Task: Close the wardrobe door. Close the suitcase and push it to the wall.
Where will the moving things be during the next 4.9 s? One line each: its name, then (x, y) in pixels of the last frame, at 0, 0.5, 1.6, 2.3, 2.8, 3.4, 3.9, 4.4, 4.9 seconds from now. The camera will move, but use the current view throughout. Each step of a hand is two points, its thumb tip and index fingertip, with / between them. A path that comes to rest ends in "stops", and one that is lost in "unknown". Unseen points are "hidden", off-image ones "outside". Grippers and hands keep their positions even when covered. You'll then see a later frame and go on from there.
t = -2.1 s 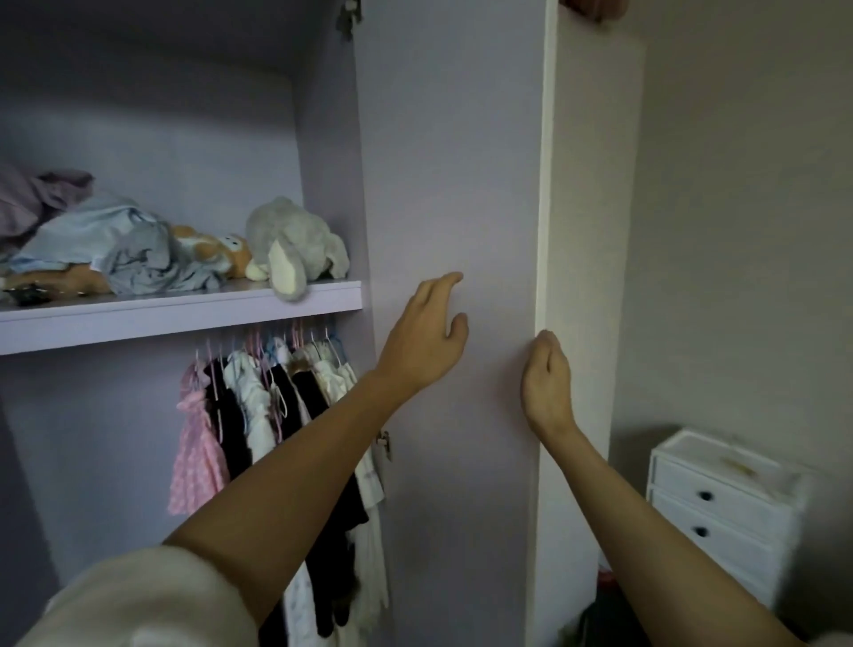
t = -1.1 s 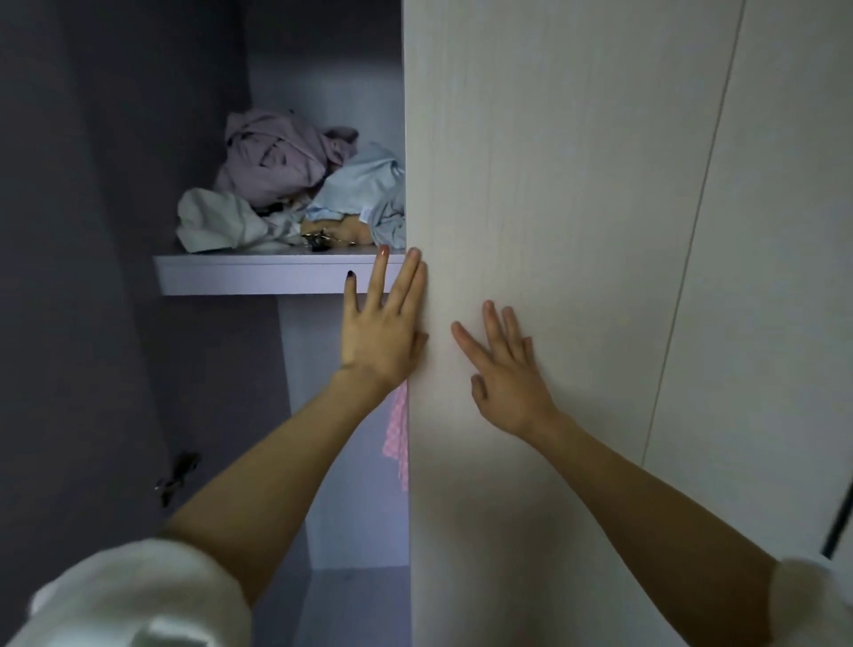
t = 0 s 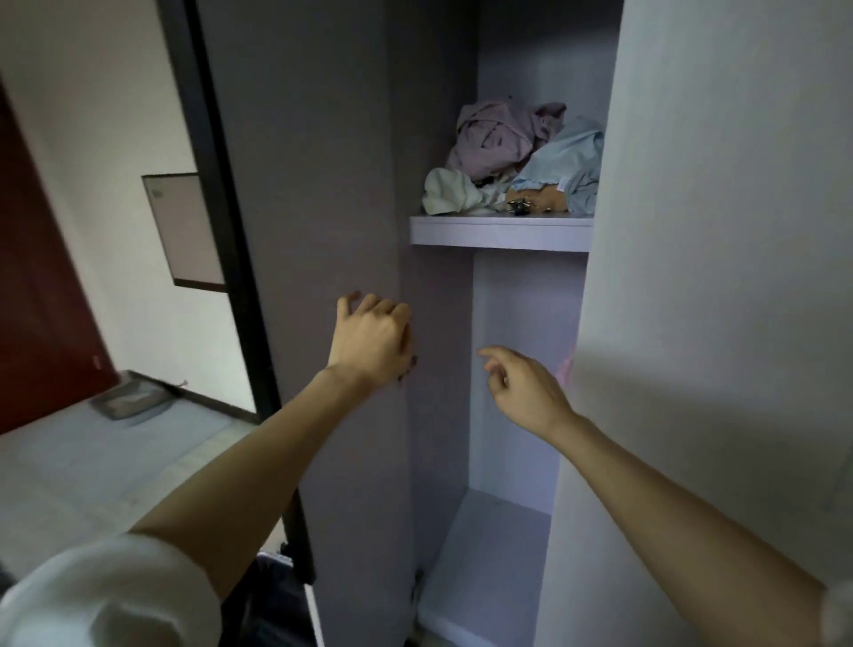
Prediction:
wardrobe door with black handle strip: (320, 280) (290, 362) (457, 302) (478, 272) (478, 281) (475, 280) (428, 568) stops
white ribbed suitcase: (273, 607) (273, 607) (273, 607) (273, 607) (273, 607) (273, 607) (273, 607) (273, 607) outside
left hand: (403, 325)/(404, 316) (241, 339)/(228, 308) (552, 303)/(539, 248) (555, 293)/(567, 253) (549, 296)/(559, 258) (522, 323)/(530, 266) (461, 376)/(465, 340) (263, 583)/(255, 558) outside
right hand: (495, 370)/(476, 346) (321, 405)/(316, 371) (548, 375)/(553, 344) (576, 341)/(577, 317) (563, 322)/(568, 323) (571, 337)/(579, 287) (503, 379)/(498, 358) (341, 580)/(338, 575) outside

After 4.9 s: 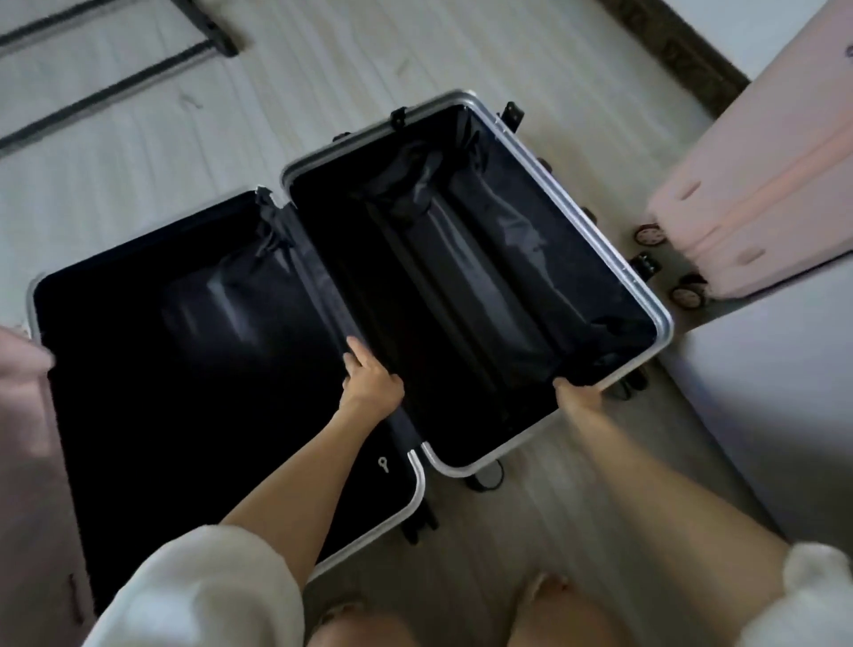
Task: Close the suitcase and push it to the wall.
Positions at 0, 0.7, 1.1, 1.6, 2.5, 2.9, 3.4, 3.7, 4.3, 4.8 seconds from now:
white ribbed suitcase: (333, 320) (395, 295) (413, 217) (420, 155) (311, 133) (332, 277) (360, 378) (370, 375) (375, 354) (360, 351)
left hand: (392, 377)/(350, 334) (427, 310)/(375, 287) (471, 207)/(429, 161) outside (481, 43)/outside (479, 206)/(529, 84) (450, 335)/(467, 263) (451, 316)/(459, 279) (427, 308)/(435, 281) (428, 323)/(431, 274)
right hand: (556, 381)/(579, 395) (594, 276)/(599, 273) (618, 141)/(642, 109) (573, 115)/(610, 49) (579, 101)/(598, 81) (541, 196)/(546, 111) (577, 302)/(565, 262) (538, 325)/(538, 278) (494, 346)/(513, 335) (490, 337)/(507, 339)

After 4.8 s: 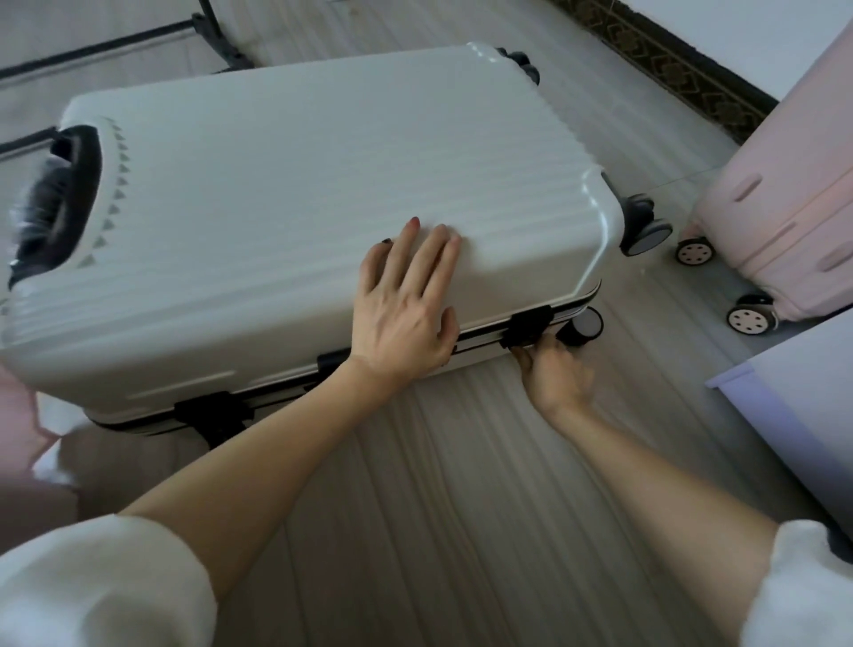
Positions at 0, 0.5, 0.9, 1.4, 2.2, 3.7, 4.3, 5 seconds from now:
white ribbed suitcase: (320, 227) (350, 224) (349, 227) (349, 224) (342, 225) (455, 136) hidden hidden
left hand: (440, 303)/(447, 237) (248, 404)/(256, 351) (211, 413)/(237, 353) (192, 396)/(234, 351) (173, 321)/(154, 298) (429, 470)/(414, 388) unknown
right hand: (516, 343)/(537, 350) (390, 374)/(385, 334) (364, 391)/(372, 368) (389, 428)/(392, 403) (295, 260)/(293, 251) (581, 330)/(538, 319) unknown

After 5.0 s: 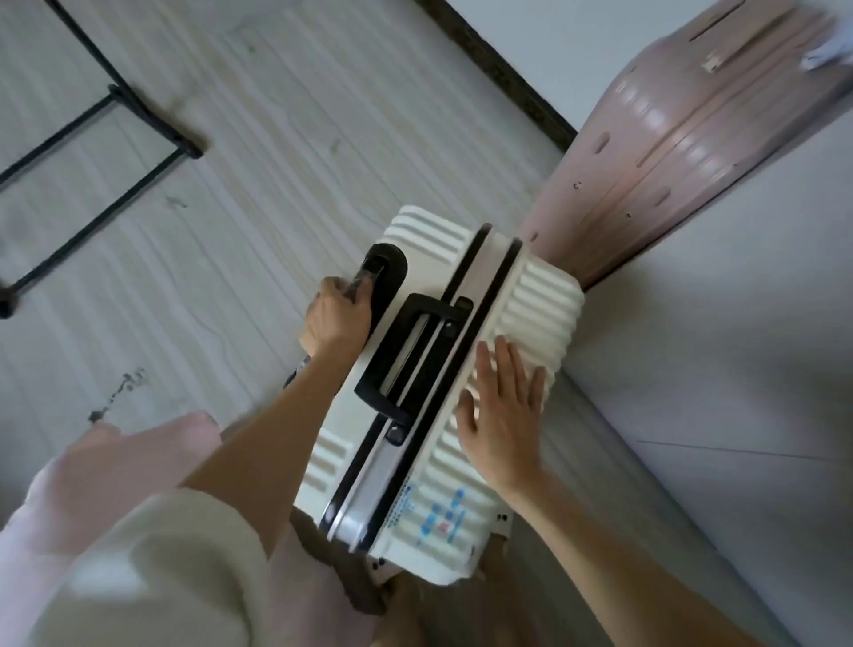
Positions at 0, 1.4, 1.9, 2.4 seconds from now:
white ribbed suitcase: (433, 394) (484, 38) outside outside
left hand: (364, 277)/(342, 282) (467, 10)/outside outside outside
right hand: (468, 388)/(482, 347) (515, 52)/(519, 45) outside outside

